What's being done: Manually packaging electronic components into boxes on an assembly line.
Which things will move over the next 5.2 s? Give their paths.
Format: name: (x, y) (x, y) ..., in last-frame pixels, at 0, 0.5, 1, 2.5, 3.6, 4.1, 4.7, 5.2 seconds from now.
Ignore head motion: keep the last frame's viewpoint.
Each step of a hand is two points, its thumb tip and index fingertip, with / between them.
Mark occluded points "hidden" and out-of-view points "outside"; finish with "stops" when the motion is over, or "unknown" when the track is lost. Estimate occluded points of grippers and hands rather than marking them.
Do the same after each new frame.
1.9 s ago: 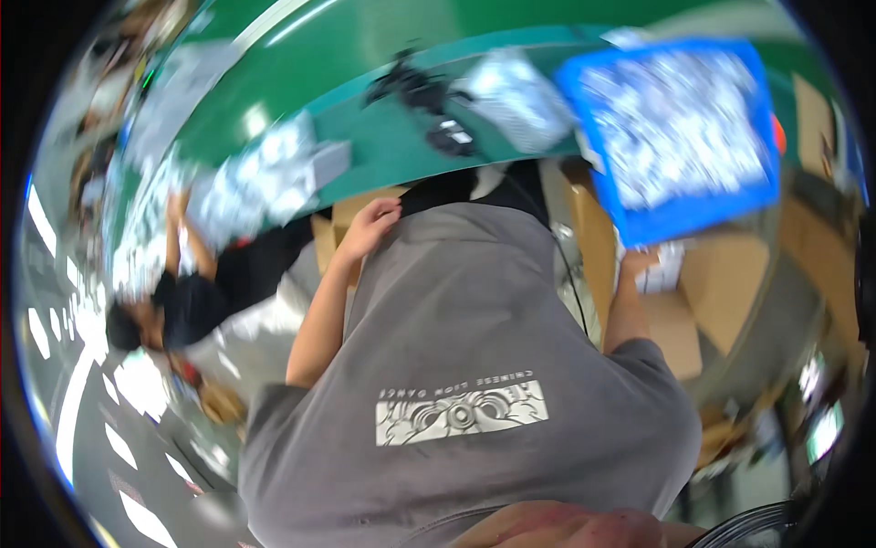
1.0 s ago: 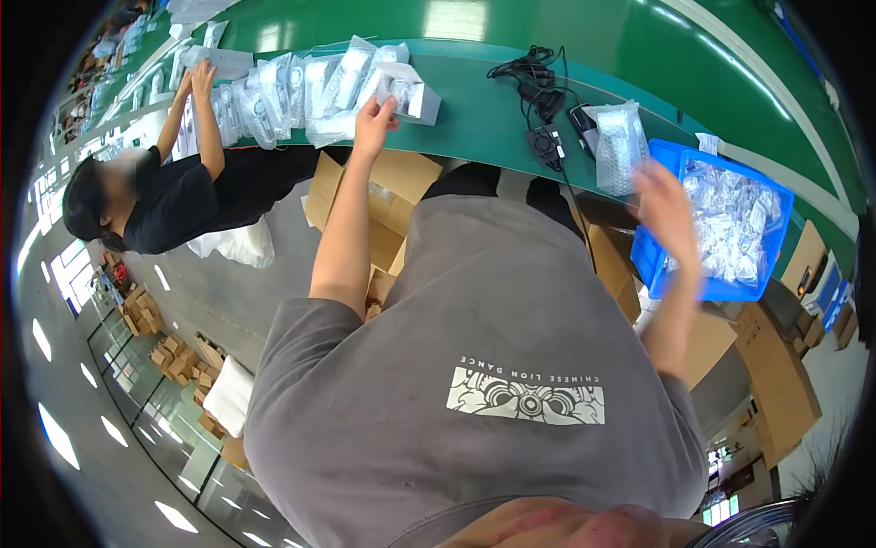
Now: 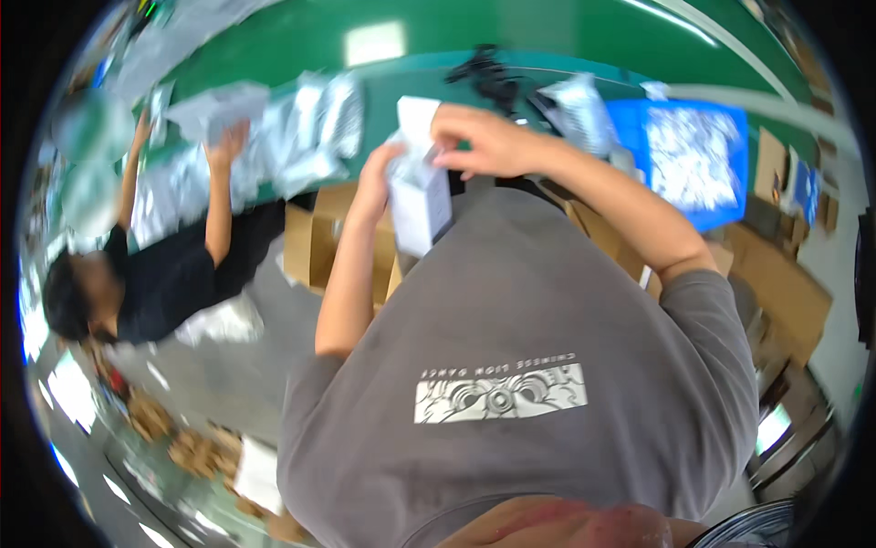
white product box: (419, 192) (493, 176) (509, 188) (502, 166) (514, 177) stops
left hand: (397, 149)/(409, 141) (506, 138)/(508, 126) (495, 148)/(506, 150) (485, 147)/(478, 119) (521, 182)/(514, 141) (517, 190)/(514, 145) (508, 200)/(509, 155) (520, 185)/(527, 150)
right hand: (446, 174)/(438, 156) (609, 132)/(607, 117) (651, 131)/(653, 129) (519, 143)/(503, 137) (547, 150)/(535, 141) (539, 145)/(518, 138) (523, 162)/(517, 155) (543, 109)/(533, 94)

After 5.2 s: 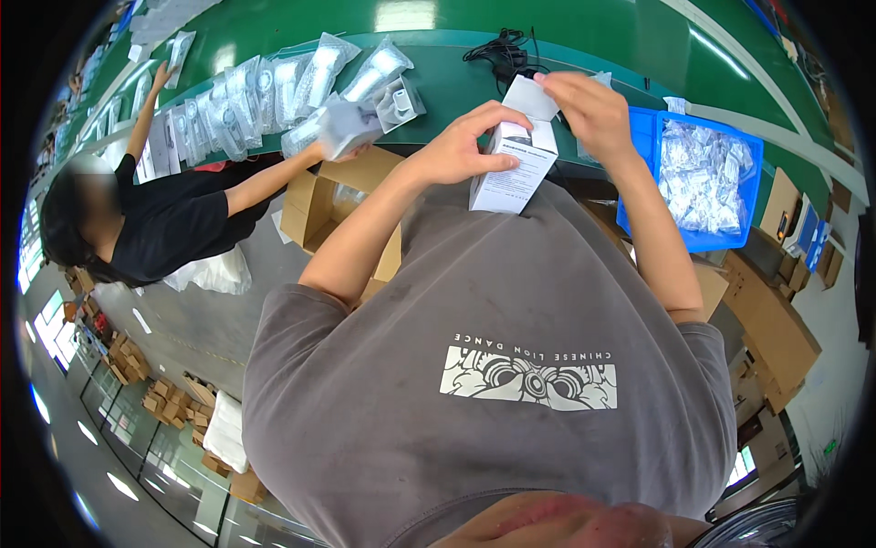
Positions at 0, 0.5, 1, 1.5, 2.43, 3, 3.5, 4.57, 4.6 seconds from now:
white product box: (512, 164) (524, 159) (544, 163) (694, 295) (613, 266) hidden hidden hidden hidden
left hand: (517, 165)/(529, 132) (529, 147)/(516, 102) (546, 149)/(543, 106) (679, 250)/(706, 232) (433, 187)/(434, 181) (430, 155)/(429, 156) (470, 176)/(472, 172) (632, 291)/(641, 294) (611, 283)/(620, 287)
right hand: (551, 93)/(544, 77) (551, 132)/(547, 116) (565, 151)/(563, 133) (694, 323)/(731, 287) (602, 269)/(622, 258) (601, 248)/(612, 250) (750, 273)/(747, 279) (535, 232)/(541, 230) (536, 224)/(541, 222)

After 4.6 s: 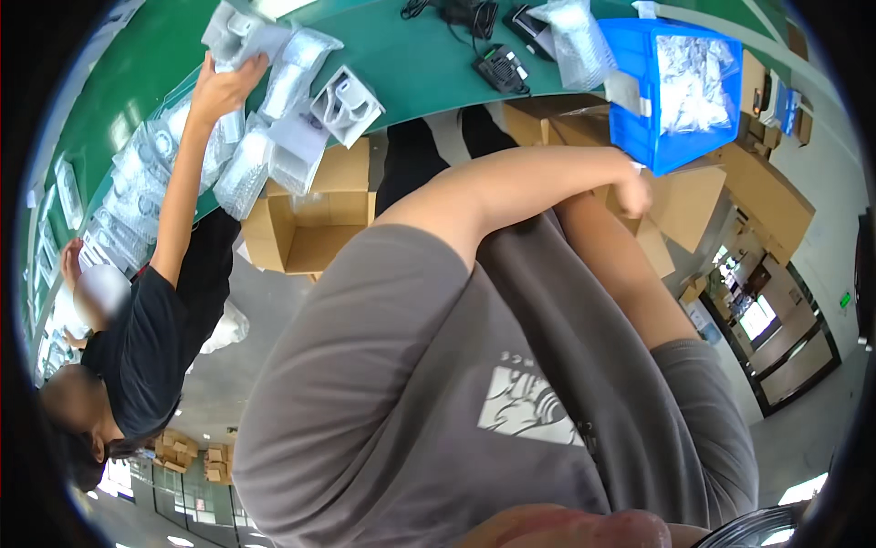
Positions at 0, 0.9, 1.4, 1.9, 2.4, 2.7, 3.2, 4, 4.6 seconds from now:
white product box: (346, 105) (346, 105) (346, 105) (406, 66) (529, 114) (498, 127) (517, 130) (551, 166) (540, 174)
left hand: (631, 225)/(637, 224) (608, 100)/(618, 90) (351, 160)/(342, 145) (322, 156)/(261, 132) (499, 126)/(499, 52) (469, 103)/(465, 67) (506, 98)/(491, 71) (561, 125)/(510, 66) (538, 152)/(514, 96)
right hand: (531, 167)/(533, 162) (558, 167)/(552, 158) (494, 123)/(478, 98) (421, 96)/(402, 35) (602, 97)/(575, 55) (662, 85)/(667, 76) (674, 82)/(676, 81) (559, 111)/(539, 89) (554, 127)/(533, 133)

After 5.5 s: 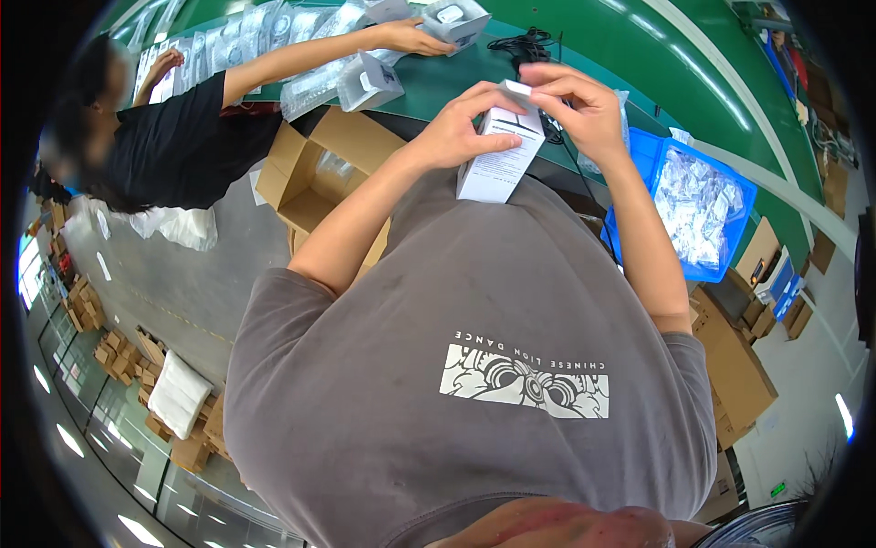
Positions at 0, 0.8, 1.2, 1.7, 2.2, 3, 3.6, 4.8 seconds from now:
white product box: (501, 153) (527, 158) (668, 255) (482, 108) (496, 83) stops
white product box: (456, 22) (456, 22) (456, 22) (456, 22) (456, 33) (547, 139) (508, 145) (541, 176)
left hand: (518, 148)/(523, 118) (528, 171)/(519, 90) (580, 181)/(606, 143) (489, 118)/(482, 98) (473, 88)/(432, 40) (555, 125)/(555, 96) (513, 98)/(516, 105) (547, 155)/(530, 97)
right hand: (536, 99)/(532, 81) (535, 157)/(538, 118) (668, 273)/(691, 231) (493, 85)/(515, 60) (452, 43)/(486, 16) (552, 143)/(560, 133) (646, 183)/(656, 176) (567, 176)/(568, 175)

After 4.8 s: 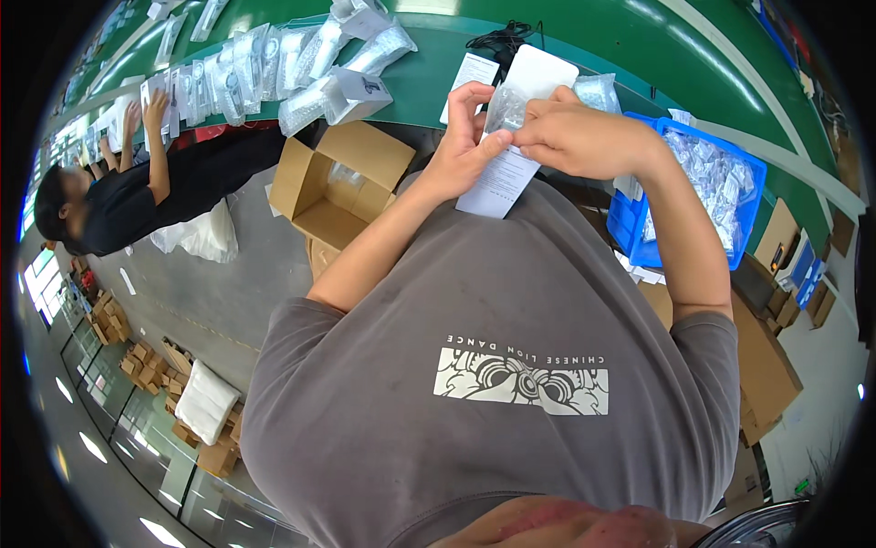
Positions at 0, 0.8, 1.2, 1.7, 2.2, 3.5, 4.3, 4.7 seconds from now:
white product box: (509, 162) (486, 146) (489, 142) (476, 143) (469, 149) (457, 89) (481, 73) (481, 73)
white product box: (356, 96) (356, 96) (356, 96) (356, 96) (356, 96) (356, 96) (353, 95) (435, 101)
left hand: (511, 139)/(492, 85) (494, 135)/(500, 91) (502, 141)/(510, 111) (494, 134)/(498, 102) (488, 133)/(462, 86) (455, 77)/(440, 56) (344, 149)/(343, 138) (414, 101)/(422, 62)
right hand: (535, 158)/(540, 158) (519, 115)/(513, 104) (531, 42)/(531, 25) (503, 65)/(493, 55) (488, 113)/(469, 96) (491, 91)/(496, 90) (357, 91)/(364, 63) (416, 53)/(438, 50)

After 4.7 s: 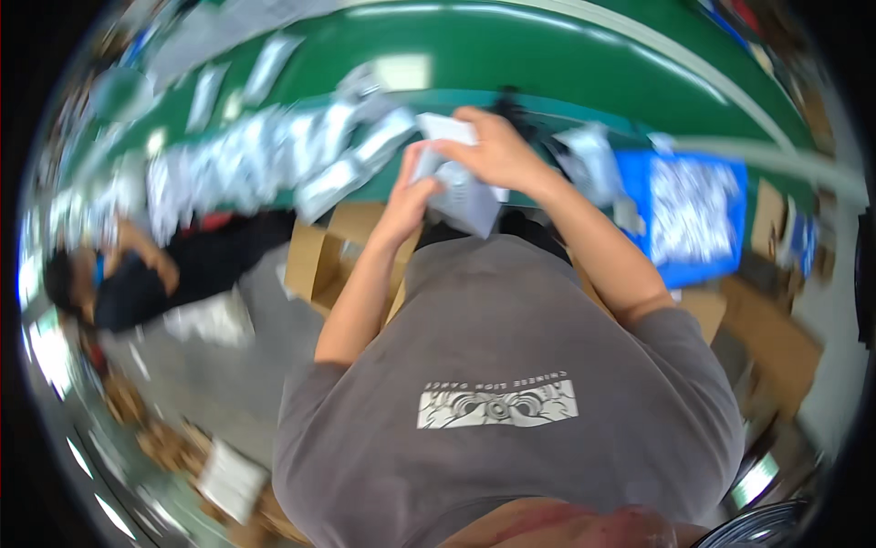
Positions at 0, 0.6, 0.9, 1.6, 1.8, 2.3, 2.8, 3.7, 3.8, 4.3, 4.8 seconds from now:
white product box: (457, 185) (530, 223) (548, 223) (541, 227) (527, 224) (516, 222) (488, 231) (495, 219) (493, 220) (495, 220) (481, 219)
small plastic accessory packet: hidden hidden hidden (560, 161) (545, 169) (504, 160) hidden hidden hidden hidden hidden
left hand: (440, 189)/(438, 148) (535, 205)/(503, 172) (548, 196)/(517, 168) (546, 184)/(533, 163) (532, 184)/(521, 164) (518, 193)/(494, 159) (480, 217)/(462, 174) (500, 211)/(494, 179) (496, 209)/(485, 175) (500, 205)/(464, 170) (488, 206)/(451, 168)
right hand: (437, 144)/(451, 135) (650, 180)/(656, 174) (683, 180)/(689, 177) (566, 181)/(555, 175) (552, 190)/(539, 185) (518, 171)/(508, 170) (505, 209)/(494, 204) (497, 160)/(484, 150) (496, 177)/(483, 170) (501, 182)/(489, 175) (482, 173)/(474, 170)

